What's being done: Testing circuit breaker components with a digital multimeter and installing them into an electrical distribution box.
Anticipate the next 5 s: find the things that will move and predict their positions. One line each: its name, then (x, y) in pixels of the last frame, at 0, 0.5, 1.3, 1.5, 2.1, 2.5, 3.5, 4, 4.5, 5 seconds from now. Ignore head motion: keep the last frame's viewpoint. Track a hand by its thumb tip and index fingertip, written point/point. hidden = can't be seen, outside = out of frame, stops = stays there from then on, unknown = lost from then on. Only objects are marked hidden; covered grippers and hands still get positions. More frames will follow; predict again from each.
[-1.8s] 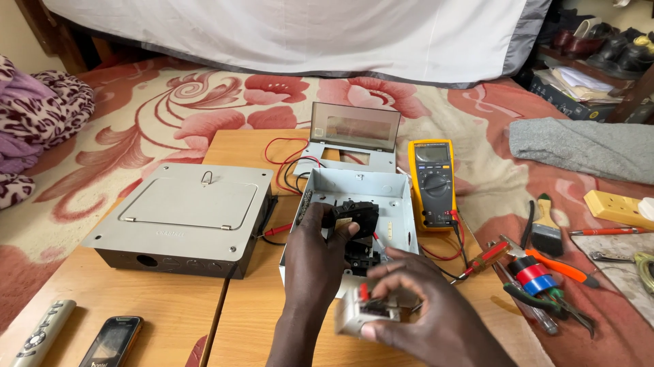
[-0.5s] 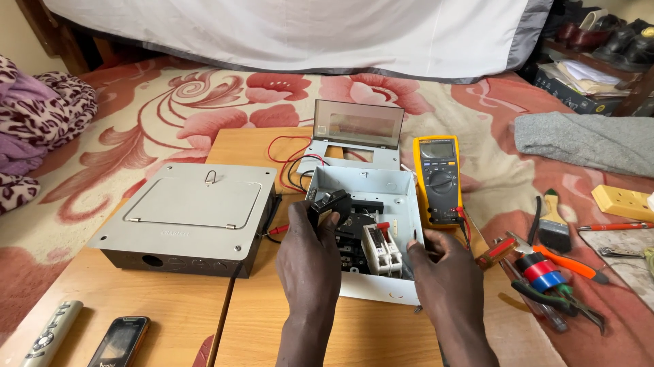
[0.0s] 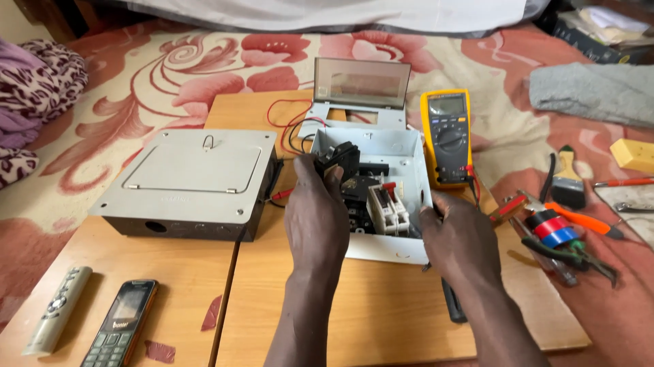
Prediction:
black circuit breaker with pale label: (337, 162) (337, 168) (338, 182) (336, 193) (323, 198) (326, 219) (329, 292) (328, 291) (322, 289) (324, 280)
open light grey distribution box: (367, 195) (373, 202) (370, 211) (370, 222) (368, 238) (381, 271) (380, 338) (377, 341) (376, 331) (369, 319)
left hand: (334, 168)/(316, 160) (334, 171)/(318, 163) (331, 180)/(322, 172) (325, 191)/(317, 183) (312, 206)/(302, 191) (312, 225)/(304, 207) (315, 313)/(305, 285) (316, 309)/(302, 283) (317, 306)/(303, 286) (323, 286)/(300, 269)
right hand: (428, 212)/(426, 192) (430, 220)/(442, 198) (430, 213)/(432, 183) (436, 229)/(437, 192) (447, 249)/(440, 206) (467, 282)/(454, 230) (481, 353)/(465, 286) (473, 357)/(455, 285) (463, 335)/(462, 295) (459, 320)/(457, 285)

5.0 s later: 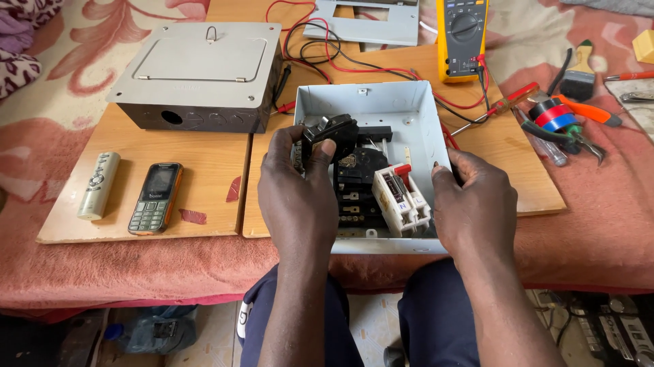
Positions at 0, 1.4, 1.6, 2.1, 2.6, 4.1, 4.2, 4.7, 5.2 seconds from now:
black circuit breaker with pale label: (330, 138) (336, 113) (335, 99) (334, 87) (328, 95) (330, 87) (331, 87) (331, 86) (330, 75)
open light grey distribution box: (368, 169) (372, 153) (373, 145) (372, 125) (367, 119) (359, 112) (360, 112) (356, 112) (356, 103)
left hand: (330, 140)/(309, 131) (332, 104)/(309, 99) (330, 94)/(306, 88) (333, 81)/(313, 78) (325, 92)/(307, 85) (329, 86)/(313, 83) (331, 85)/(317, 81) (332, 86)/(314, 80) (332, 75)/(317, 71)
right hand: (443, 174)/(446, 151) (445, 153)/(446, 133) (442, 145)/(439, 128) (436, 122)/(441, 110) (431, 124)/(437, 112) (429, 112)/(429, 104) (428, 114)/(427, 105) (428, 112)/(426, 104) (428, 105)/(426, 96)

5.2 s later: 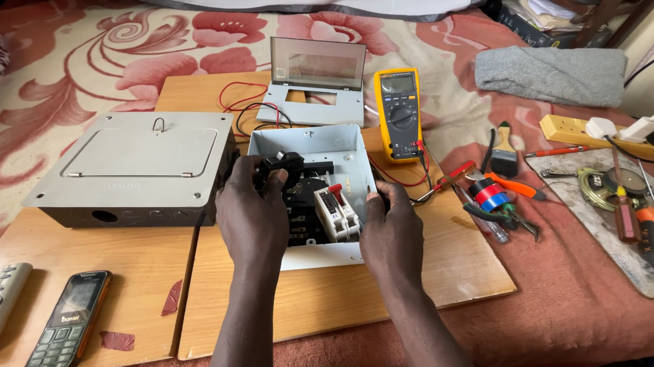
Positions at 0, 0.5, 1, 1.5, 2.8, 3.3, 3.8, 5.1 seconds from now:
white circuit breaker with red switch: (335, 213) (335, 213) (335, 213) (335, 213) (335, 213) (320, 198) (368, 160) (398, 172)
black circuit breaker with pale label: (280, 169) (299, 173) (306, 174) (306, 173) (305, 171) (286, 158) (278, 154) (295, 154)
clear and red tester screwdriver: hidden hidden hidden hidden hidden hidden (353, 212) (336, 190)
left hand: (281, 171)/(266, 165) (295, 174)/(287, 163) (297, 182)/(290, 164) (299, 183)/(291, 167) (295, 186)/(293, 169) (279, 170)/(270, 157) (275, 164)/(268, 153) (289, 160)/(283, 154)
right hand: (377, 197)/(374, 185) (378, 193)/(380, 182) (352, 203)/(356, 184) (352, 204)/(356, 191) (330, 201)/(337, 180) (322, 195)/(348, 187) (394, 163)/(406, 145) (343, 196)/(343, 176)

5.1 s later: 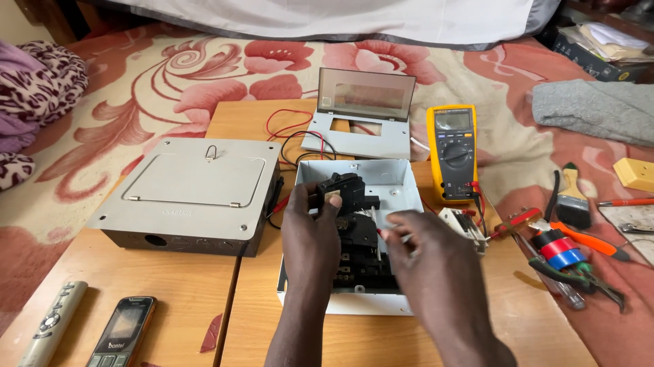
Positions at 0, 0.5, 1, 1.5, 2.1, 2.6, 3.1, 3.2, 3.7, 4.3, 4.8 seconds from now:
black circuit breaker with pale label: (340, 194) (338, 195) (335, 194) (334, 194) (333, 193) (333, 189) (336, 177) (339, 176) (336, 183) (318, 175) (305, 180)
black circuit breaker with gold print: (357, 230) (357, 230) (357, 230) (357, 230) (350, 230) (358, 227) (354, 214) (356, 212) (360, 219) (364, 214) (379, 191)
clear and red tester screwdriver: (383, 234) (376, 228) (406, 218) (442, 206) hidden hidden hidden hidden hidden hidden hidden
left hand: (334, 200)/(327, 192) (331, 199)/(326, 196) (327, 199)/(321, 192) (328, 198)/(321, 191) (324, 198)/(318, 192) (319, 193)/(319, 189) (316, 187)/(320, 182) (321, 188)/(324, 181) (315, 190)/(320, 190) (299, 184)/(301, 178) (284, 181)/(282, 178)
right hand: (391, 243)/(392, 220) (397, 256)/(377, 231) (392, 259)/(381, 224) (446, 232)/(439, 221) (370, 259)/(363, 213) (361, 251)/(377, 220) (359, 245)/(370, 195) (359, 244)/(374, 191) (375, 210)/(364, 196) (381, 220)/(376, 194) (392, 192)/(401, 172)

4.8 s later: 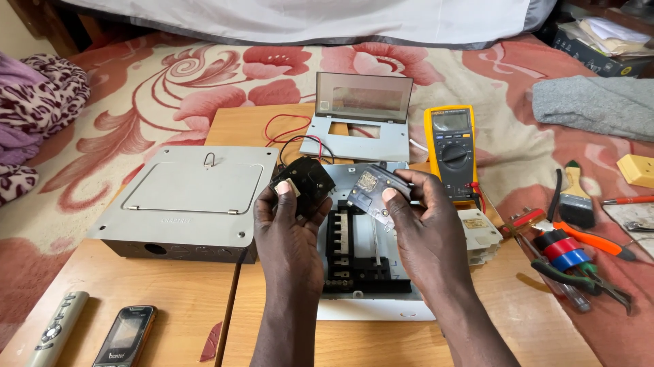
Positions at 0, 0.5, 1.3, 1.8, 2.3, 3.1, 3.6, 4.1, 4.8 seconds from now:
black circuit breaker with pale label: (305, 183) (305, 190) (307, 190) (309, 192) (314, 186) (325, 186) (327, 186) (324, 186) (343, 181)
black circuit breaker with gold print: (378, 194) (365, 206) (362, 206) (359, 208) (357, 211) (359, 212) (359, 212) (357, 211) (374, 207)
left hand: (283, 185)/(281, 182) (295, 185)/(288, 185) (299, 186)/(293, 183) (301, 185)/(294, 182) (308, 182)/(301, 186) (313, 182)/(305, 182) (320, 178)/(292, 185) (315, 178)/(301, 181) (341, 171)/(307, 178)
right hand: (392, 194)/(400, 173) (377, 211)/(375, 190) (379, 209)/(369, 189) (376, 211)/(366, 189) (373, 211)/(363, 190) (377, 208)/(365, 189) (377, 207)/(368, 187) (374, 214)/(364, 182) (393, 212)/(385, 179)

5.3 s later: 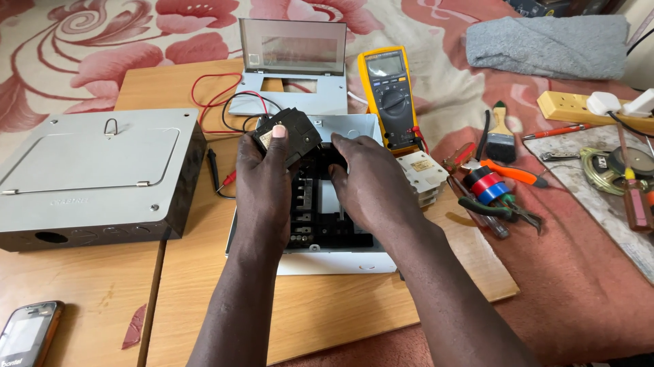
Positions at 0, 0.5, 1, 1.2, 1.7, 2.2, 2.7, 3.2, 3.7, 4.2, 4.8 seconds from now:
black circuit breaker with pale label: (287, 137) (289, 136) (289, 137) (288, 138) (289, 137) (290, 137) (285, 138) (291, 137) (297, 140) stops
left hand: (282, 127)/(277, 127) (280, 125)/(277, 128) (281, 128)/(279, 129) (281, 129)/(279, 129) (277, 128)/(270, 128) (281, 129)/(281, 133) (276, 128)/(277, 134) (284, 126)/(286, 133) stops
right hand: (340, 171)/(334, 137) (346, 161)/(332, 137) (351, 155)/(336, 135) (351, 156)/(336, 137) (351, 157)/(338, 142) (348, 159)/(337, 141) (355, 158)/(336, 135) (355, 165)/(340, 143) (354, 161)/(339, 141) (365, 158)/(339, 141) (350, 154)/(338, 136)

